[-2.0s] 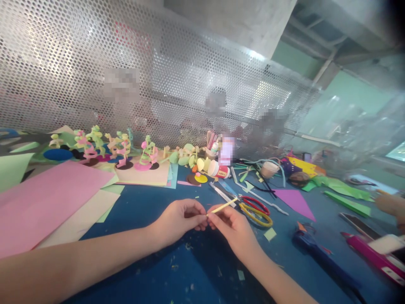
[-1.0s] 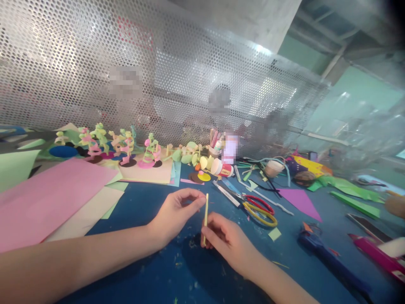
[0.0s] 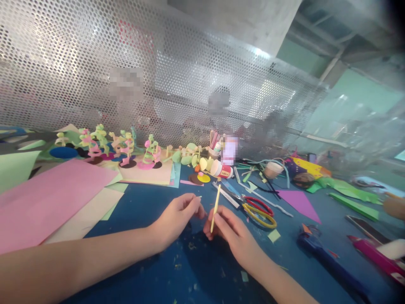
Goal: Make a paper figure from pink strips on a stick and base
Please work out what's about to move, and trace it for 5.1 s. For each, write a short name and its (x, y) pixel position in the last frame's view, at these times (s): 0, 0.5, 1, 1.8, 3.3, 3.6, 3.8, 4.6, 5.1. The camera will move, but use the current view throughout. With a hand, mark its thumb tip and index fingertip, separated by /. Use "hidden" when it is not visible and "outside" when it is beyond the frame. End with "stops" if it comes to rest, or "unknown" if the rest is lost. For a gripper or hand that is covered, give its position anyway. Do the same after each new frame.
thin pale yellow stick: (216, 209) (233, 194) (234, 193) (211, 221) (207, 217) (206, 217) (205, 218) (198, 214) (199, 214)
brown paper disc base: (196, 178) (197, 178) (198, 176) (200, 243) stops
dark blue hot glue gun: (315, 247) (315, 247) (315, 247) (315, 247) (315, 247) (316, 246) (320, 240) (239, 236) (238, 236)
left hand: (203, 201)/(203, 211) (201, 185)/(201, 185) (201, 174)/(200, 176) (195, 248)/(202, 251) (207, 225)/(206, 223) (207, 225)/(205, 224) (206, 225)/(203, 224) (199, 218)/(198, 219) (199, 218)/(198, 221)
right hand: (217, 213)/(211, 222) (232, 198)/(229, 207) (232, 199)/(228, 204) (209, 233)/(203, 235) (333, 253)/(333, 242) (321, 256)/(325, 250) (313, 244)/(324, 235) (230, 249)/(249, 278) (229, 250)/(250, 277)

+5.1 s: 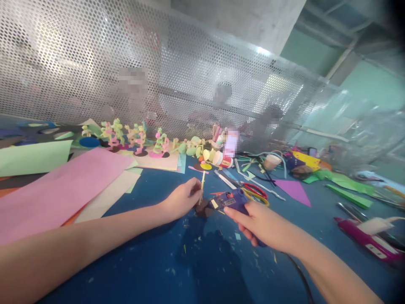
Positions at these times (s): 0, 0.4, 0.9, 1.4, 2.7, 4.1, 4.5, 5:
thin pale yellow stick: (202, 188) (202, 189) (202, 189) (203, 189) (207, 192) stops
dark blue hot glue gun: (232, 202) (230, 202) (230, 202) (251, 199) (291, 219) (283, 226) (283, 226) hidden
left hand: (202, 191)/(201, 194) (202, 191)/(201, 194) (202, 191)/(201, 193) (205, 193)/(203, 194) (207, 198)/(206, 199) (201, 203)/(205, 201) (194, 193)/(202, 196) (193, 192)/(201, 196)
right hand: (224, 208)/(239, 226) (222, 208)/(238, 228) (221, 207)/(239, 227) (243, 203)/(250, 227) (292, 224)/(298, 221) (205, 201)/(205, 203) (204, 200)/(205, 204) (201, 202)/(201, 204)

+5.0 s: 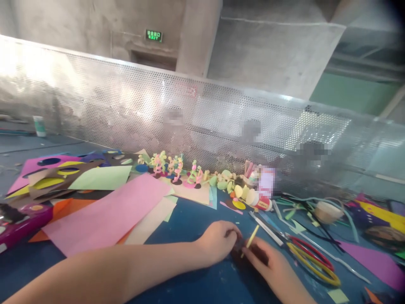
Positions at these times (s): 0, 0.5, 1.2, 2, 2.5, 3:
left hand: (233, 234)/(242, 241) (232, 234)/(242, 233) (235, 234)/(243, 236) (192, 176)/(191, 175) stops

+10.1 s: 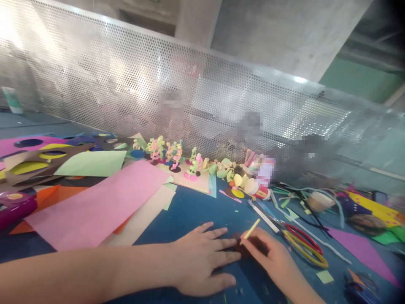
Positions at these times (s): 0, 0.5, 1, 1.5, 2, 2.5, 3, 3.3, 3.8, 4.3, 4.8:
right hand: (246, 241)/(242, 241) (243, 241)/(240, 237) (243, 242)/(241, 241) (242, 243)/(240, 240) (245, 241)/(241, 235) (247, 241)/(244, 241) (248, 243)/(245, 242) (247, 243)/(244, 241) (246, 243)/(244, 243) (247, 243)/(242, 233) (253, 237)/(245, 230)

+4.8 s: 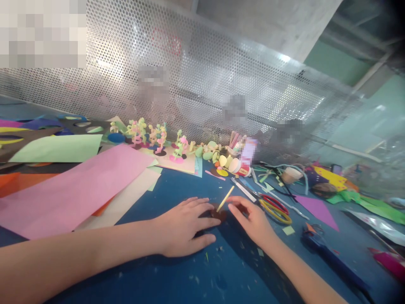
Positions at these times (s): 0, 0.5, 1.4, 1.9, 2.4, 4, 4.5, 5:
thin pale yellow stick: (225, 198) (225, 199) (228, 201) (227, 200) (226, 199) (225, 186) stops
brown paper disc base: (219, 215) (219, 215) (219, 215) (219, 215) (216, 210) (218, 199) stops
large pink paper sheet: (81, 189) (81, 189) (81, 189) (81, 189) (81, 189) hidden (149, 217) (151, 214)
left hand: (215, 240)/(224, 222) (215, 240)/(223, 224) (215, 242)/(223, 224) (214, 238)/(221, 218) (187, 183)/(183, 178) unknown
right hand: (231, 206)/(226, 201) (228, 212)/(221, 203) (224, 210)/(221, 209) (235, 200)/(227, 199) (223, 215)/(220, 209) (219, 251)/(220, 226) (213, 249)/(208, 243) (210, 232)/(219, 241)

